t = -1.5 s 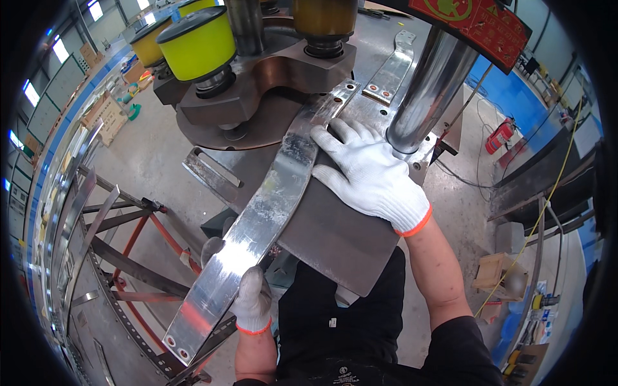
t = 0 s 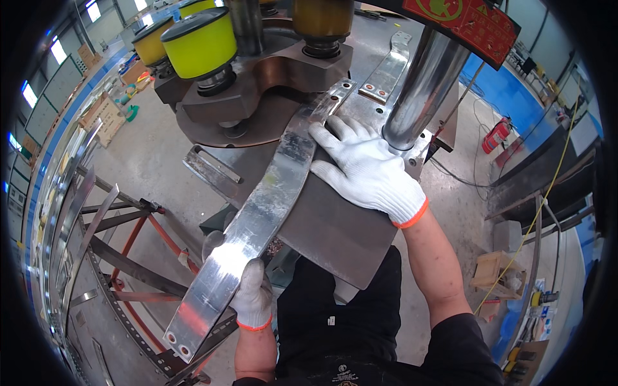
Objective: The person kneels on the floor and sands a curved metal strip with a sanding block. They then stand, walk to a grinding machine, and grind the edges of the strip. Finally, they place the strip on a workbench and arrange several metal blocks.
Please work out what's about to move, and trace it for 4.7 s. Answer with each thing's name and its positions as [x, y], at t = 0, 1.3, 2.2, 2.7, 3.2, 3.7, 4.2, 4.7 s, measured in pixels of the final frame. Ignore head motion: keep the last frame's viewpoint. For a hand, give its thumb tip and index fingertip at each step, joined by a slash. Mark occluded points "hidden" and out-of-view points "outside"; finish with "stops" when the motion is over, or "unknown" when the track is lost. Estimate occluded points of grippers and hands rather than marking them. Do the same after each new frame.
curved shiny metal strip with holes: [265, 207] [266, 207] [266, 209] [263, 210] [267, 204] [265, 218] [294, 359] [497, 226]
left hand: [255, 265]/[212, 234] [255, 268]/[213, 236] [254, 268]/[212, 235] [251, 268]/[212, 234] [253, 259]/[216, 230] [209, 336]/[178, 305] outside [497, 283]/[473, 246]
right hand: [317, 165]/[316, 124] [315, 166]/[316, 124] [315, 167]/[316, 124] [314, 166]/[315, 125] [316, 165]/[317, 125] [326, 196]/[324, 155] [425, 228]/[405, 210] [493, 166]/[483, 169]

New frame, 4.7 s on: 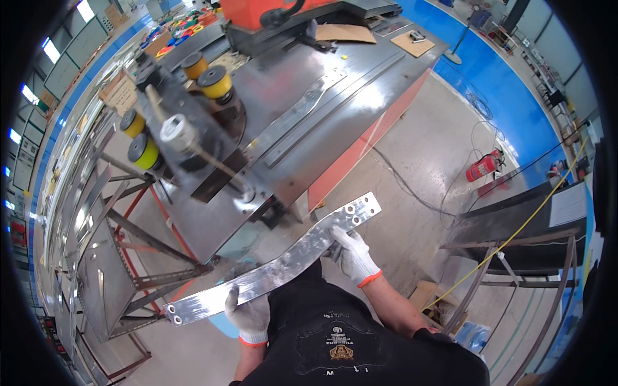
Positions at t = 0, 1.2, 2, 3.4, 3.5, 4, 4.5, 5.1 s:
curved shiny metal strip with holes: [278, 271] [353, 122] [372, 100] stops
curved shiny metal strip with holes: [295, 114] [295, 114] [296, 110] [447, 40] [451, 37] [448, 44] [440, 51] [436, 49]
left hand: [232, 293]/[233, 270] [329, 151]/[326, 159] [316, 106]/[303, 92] [435, 18]/[430, 13] [437, 22]/[430, 17] [434, 50]/[429, 47] [431, 67]/[434, 72] [429, 66]/[431, 79]
right hand: [331, 228]/[328, 226] [376, 100]/[377, 109] [434, 82]/[431, 84] [474, 66]/[464, 65] [469, 58]/[461, 58] [452, 41]/[448, 44] [435, 41]/[432, 44] [430, 39]/[427, 42]

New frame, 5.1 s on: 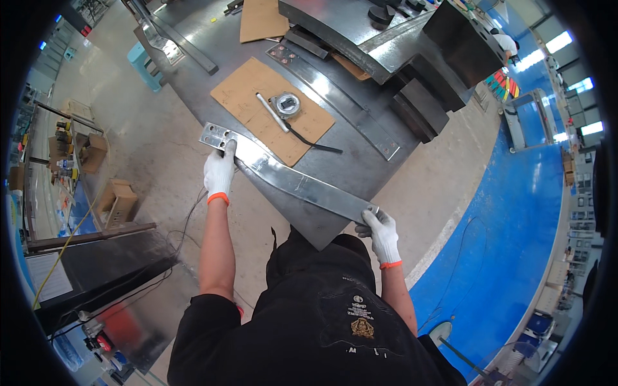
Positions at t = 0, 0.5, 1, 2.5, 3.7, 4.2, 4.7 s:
left hand: [232, 141]/[226, 157] [252, 168]/[231, 175] [265, 196]/[259, 207] [257, 203]/[248, 209] unknown
right hand: [366, 211]/[363, 209] [386, 214]/[381, 213] [413, 200]/[407, 198] [432, 163]/[425, 164] [435, 123]/[427, 122] [426, 137]/[419, 139] [423, 137]/[417, 138]

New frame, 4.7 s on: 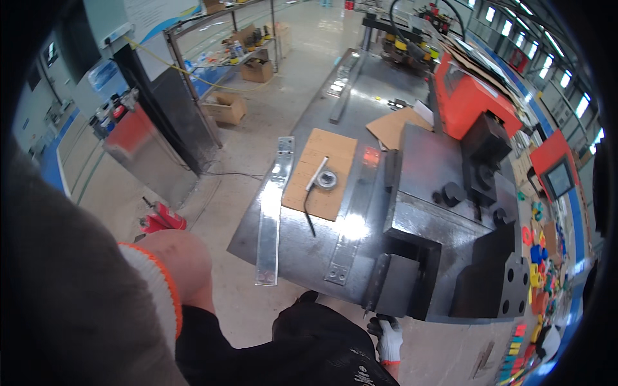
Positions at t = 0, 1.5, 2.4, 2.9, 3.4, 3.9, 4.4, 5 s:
straight flat metal strip with holes: [355, 215] [361, 210] [346, 245] [346, 242] stops
right hand: [382, 317]/[379, 314] [391, 273]/[402, 265] [386, 280]/[396, 267] [384, 281]/[394, 269] [391, 281]/[399, 269] stops

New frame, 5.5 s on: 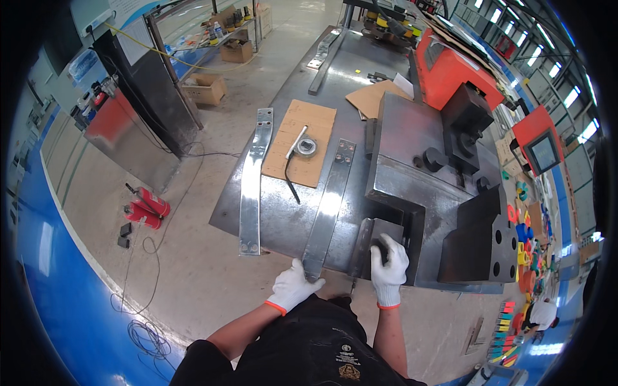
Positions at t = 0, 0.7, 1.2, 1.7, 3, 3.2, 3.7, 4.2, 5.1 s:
right hand: [375, 248]/[383, 236] [375, 248]/[382, 236] [377, 247]/[384, 235] [376, 247]/[384, 236] [375, 248]/[384, 237] [375, 248]/[383, 237] [375, 248]/[383, 237] [376, 247]/[384, 236] outside/[441, 371]

